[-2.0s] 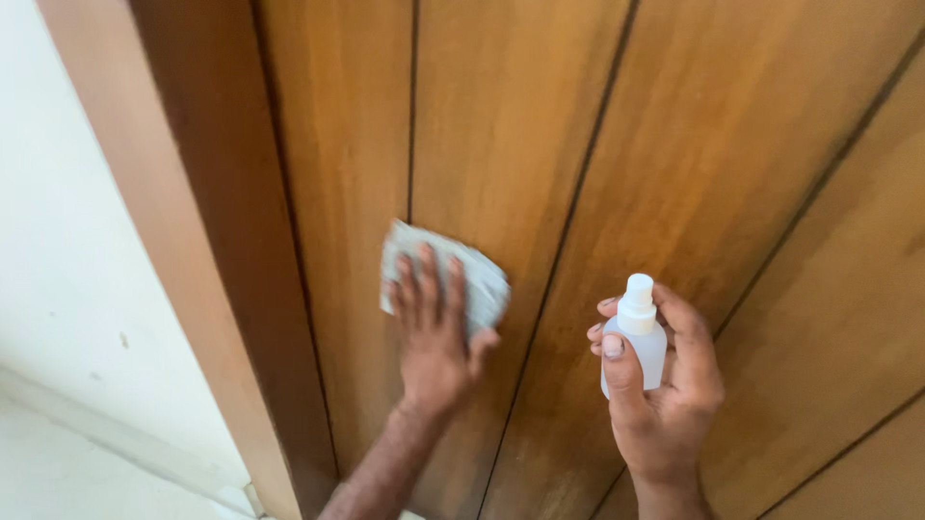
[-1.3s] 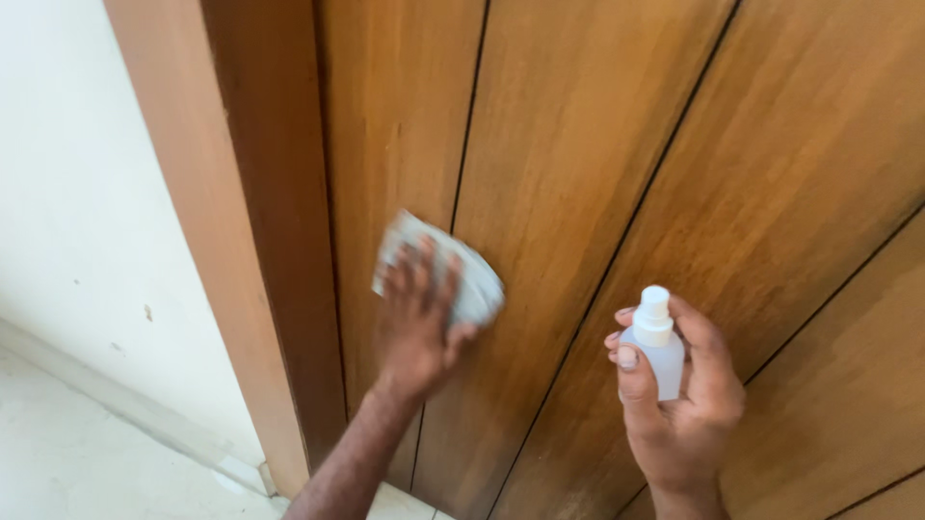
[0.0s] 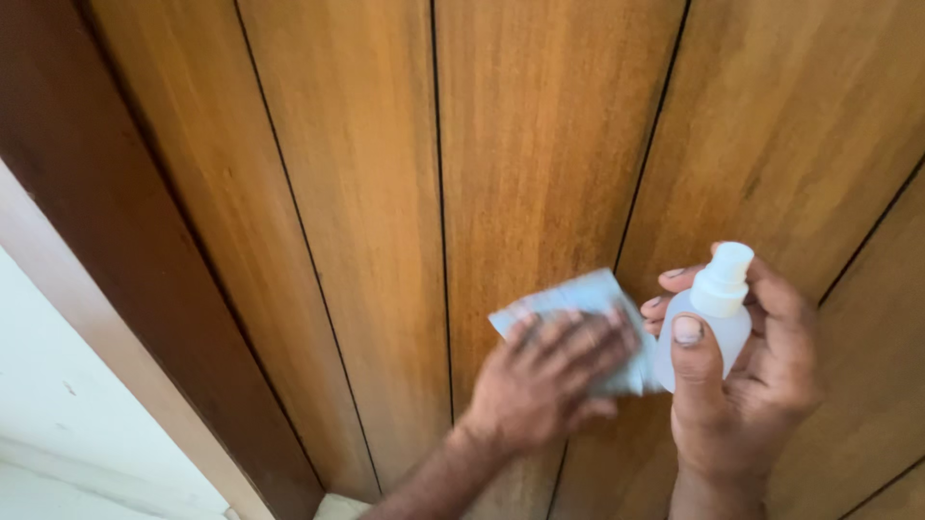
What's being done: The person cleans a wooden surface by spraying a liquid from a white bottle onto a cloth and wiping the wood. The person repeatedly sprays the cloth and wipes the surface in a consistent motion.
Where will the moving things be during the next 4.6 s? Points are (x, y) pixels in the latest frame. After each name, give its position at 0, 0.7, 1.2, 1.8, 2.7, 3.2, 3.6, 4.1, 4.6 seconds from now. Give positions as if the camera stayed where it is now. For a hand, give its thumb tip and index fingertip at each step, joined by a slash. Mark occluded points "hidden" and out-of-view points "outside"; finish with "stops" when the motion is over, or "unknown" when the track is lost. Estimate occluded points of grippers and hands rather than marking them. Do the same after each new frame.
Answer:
light blue-grey cloth: (581, 332) (507, 317) (483, 332) (334, 253) (357, 280) (275, 272) (489, 358) (323, 286) (422, 310)
small white spray bottle: (708, 324) (626, 331) (564, 338) (543, 342) (519, 344) (547, 342) (573, 340) (581, 344) (608, 344)
left hand: (617, 413)/(627, 334) (567, 384)/(548, 302) (531, 389)/(515, 309) (390, 304)/(347, 236) (415, 327)/(367, 263) (321, 287)/(269, 244) (499, 416)/(511, 361) (373, 295)/(303, 264) (451, 355)/(452, 311)
right hand: (687, 312)/(724, 267) (599, 328)/(631, 273) (533, 338)/(558, 286) (519, 340)/(537, 290) (496, 344)/(510, 296) (522, 339)/(543, 290) (546, 337)/(568, 285) (554, 340)/(576, 290) (579, 343)/(613, 286)

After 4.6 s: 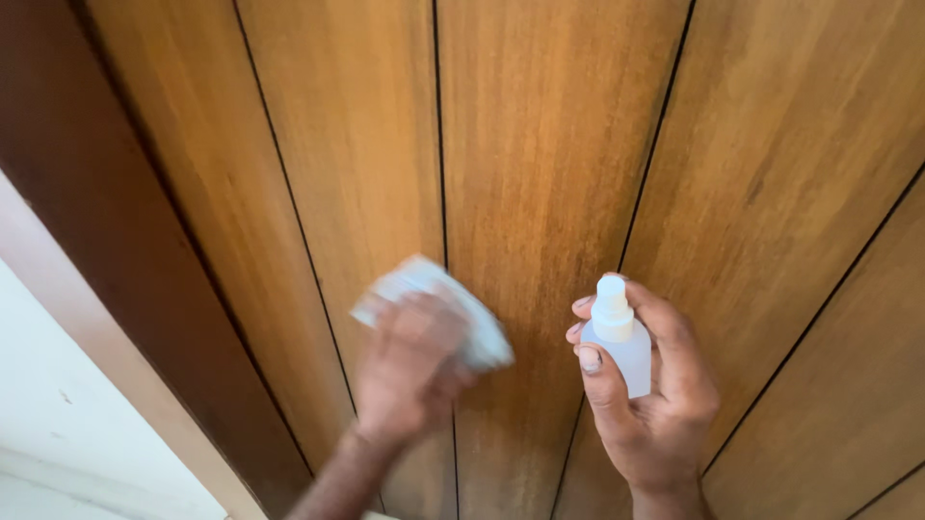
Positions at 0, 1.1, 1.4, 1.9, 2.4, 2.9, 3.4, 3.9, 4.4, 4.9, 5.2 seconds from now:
light blue-grey cloth: (431, 315) (288, 288) (485, 324) (300, 280) (464, 321) (294, 308) (278, 241) (256, 255) (283, 291) (347, 321) (413, 292)
small white spray bottle: (616, 344) (615, 337) (599, 338) (587, 344) (580, 344) (580, 341) (565, 346) (564, 347) (560, 353) (581, 351) (594, 350)
left hand: (460, 359)/(460, 315) (328, 292)/(259, 265) (528, 368)/(500, 309) (326, 287)/(275, 249) (503, 361)/(475, 308) (329, 318)/(272, 285) (331, 264)/(269, 224) (296, 265)/(235, 226) (323, 306)/(258, 267) (388, 346)/(342, 303) (464, 331)/(414, 279)
right hand: (588, 344)/(620, 287) (591, 339)/(619, 285) (576, 338)/(600, 283) (561, 342)/(581, 292) (557, 343)/(577, 292) (557, 342)/(575, 289) (542, 347)/(562, 296) (540, 346)/(557, 295) (537, 353)/(554, 302) (554, 348)/(574, 298) (565, 346)/(584, 298)

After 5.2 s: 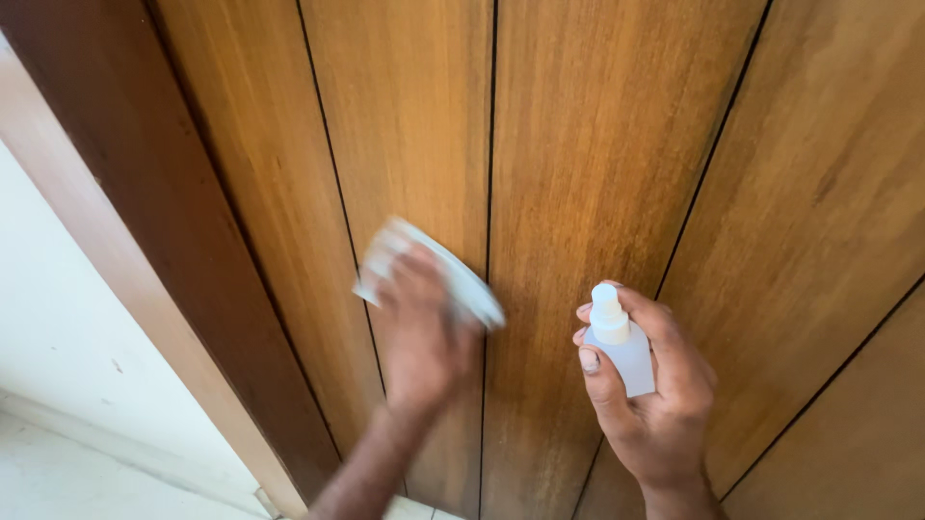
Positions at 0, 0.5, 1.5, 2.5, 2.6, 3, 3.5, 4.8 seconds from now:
light blue-grey cloth: (423, 280) (386, 239) (418, 273) (585, 364) (553, 376) (518, 291) (478, 273) (537, 332)
small white spray bottle: (617, 347) (620, 344) (662, 334) (703, 339) (710, 338) (701, 337) (704, 332) (661, 339)
left hand: (474, 321)/(426, 267) (433, 269)/(386, 217) (466, 304)/(423, 250) (597, 408)/(624, 360) (556, 423)/(590, 373) (552, 336)/(547, 276) (511, 313)/(499, 256) (544, 375)/(580, 330)
right hand: (586, 342)/(609, 293) (592, 340)/(616, 287) (635, 332)/(665, 278) (675, 336)/(713, 284) (682, 334)/(721, 280) (674, 332)/(709, 278) (676, 331)/(711, 279) (636, 337)/(665, 285)

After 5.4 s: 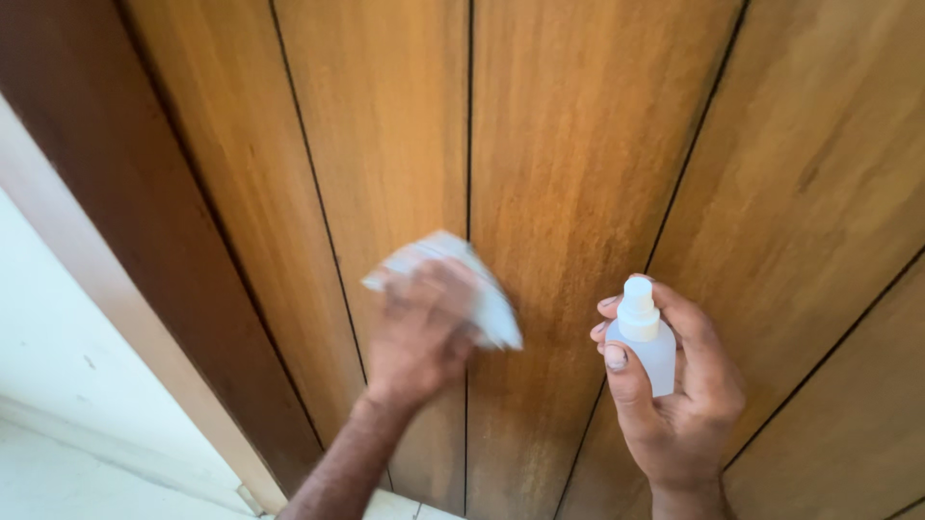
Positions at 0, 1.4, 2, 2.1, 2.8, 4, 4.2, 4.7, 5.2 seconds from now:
light blue-grey cloth: (447, 292) (352, 300) (348, 313) (410, 323) (380, 250) (461, 307) (360, 243) (500, 323) (482, 333)
small white spray bottle: (640, 344) (577, 343) (554, 344) (551, 343) (537, 350) (550, 353) (574, 346) (724, 351) (771, 392)
left hand: (468, 327)/(466, 276) (399, 321)/(340, 280) (393, 332)/(339, 292) (447, 361)/(416, 305) (415, 292)/(388, 236) (471, 343)/(471, 288) (391, 270)/(356, 220) (503, 366)/(513, 299) (520, 368)/(488, 303)
right hand: (614, 340)/(643, 287) (552, 341)/(573, 289) (532, 341)/(552, 292) (527, 340)/(547, 292) (514, 346)/(528, 300) (527, 350)/(544, 300) (551, 345)/(572, 291) (691, 340)/(738, 250) (736, 376)/(791, 257)

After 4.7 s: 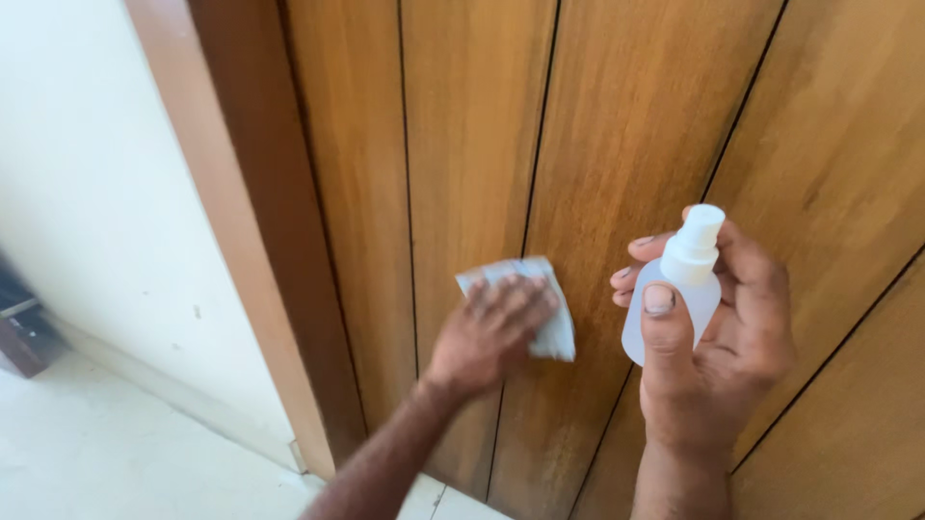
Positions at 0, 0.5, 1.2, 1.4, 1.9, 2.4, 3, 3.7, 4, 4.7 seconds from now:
light blue-grey cloth: (522, 306) (508, 308) (476, 293) (530, 314) (540, 305) (533, 261) (551, 262) (507, 267) (521, 328) (410, 246)
small white spray bottle: (676, 293) (690, 301) (632, 219) (653, 173) (684, 308) (667, 377) (632, 421) (625, 434) (616, 437) (586, 417)
left hand: (520, 343)/(535, 288) (535, 341)/(516, 283) (504, 340)/(493, 280) (524, 355)/(565, 317) (520, 348)/(572, 309) (536, 301)/(564, 259) (551, 321)/(588, 267) (525, 313)/(544, 259) (503, 357)/(543, 326) (438, 284)/(430, 229)
right hand: (655, 281)/(693, 233) (669, 286)/(710, 228) (612, 209)/(645, 161) (635, 150)/(673, 96) (673, 295)/(702, 253) (671, 371)/(696, 335) (641, 426)/(649, 374) (641, 447)/(621, 416) (638, 417)/(595, 421) (606, 395)/(565, 400)

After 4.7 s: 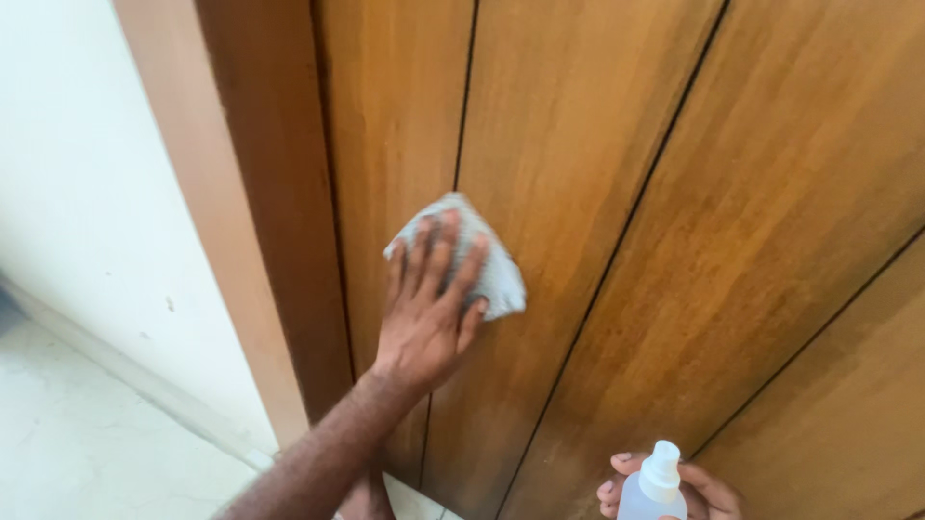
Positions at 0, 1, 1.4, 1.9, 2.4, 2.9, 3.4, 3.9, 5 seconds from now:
light blue-grey cloth: (458, 260) (486, 294) (413, 289) (431, 262) (540, 290) (608, 376) (622, 411) (582, 387) (634, 313)
small white spray bottle: (653, 488) (648, 469) (635, 472) (667, 486) (686, 495) (704, 502) (719, 501) (730, 504) (747, 503)
left hand: (487, 309)/(487, 243) (494, 337)/(511, 276) (454, 319)/(403, 262) (470, 300)/(430, 237) (562, 348)/(577, 287) (590, 435)/(637, 387) (600, 490)/(661, 434) (596, 458)/(619, 390) (626, 372)/(674, 322)
right hand: (681, 464)/(626, 462) (663, 479)/(657, 428) (657, 476)/(653, 440) (704, 505)/(680, 444) (728, 511)/(716, 476) outside/(733, 488) (720, 518)/(743, 470) outside/(772, 479) outside/(785, 480)

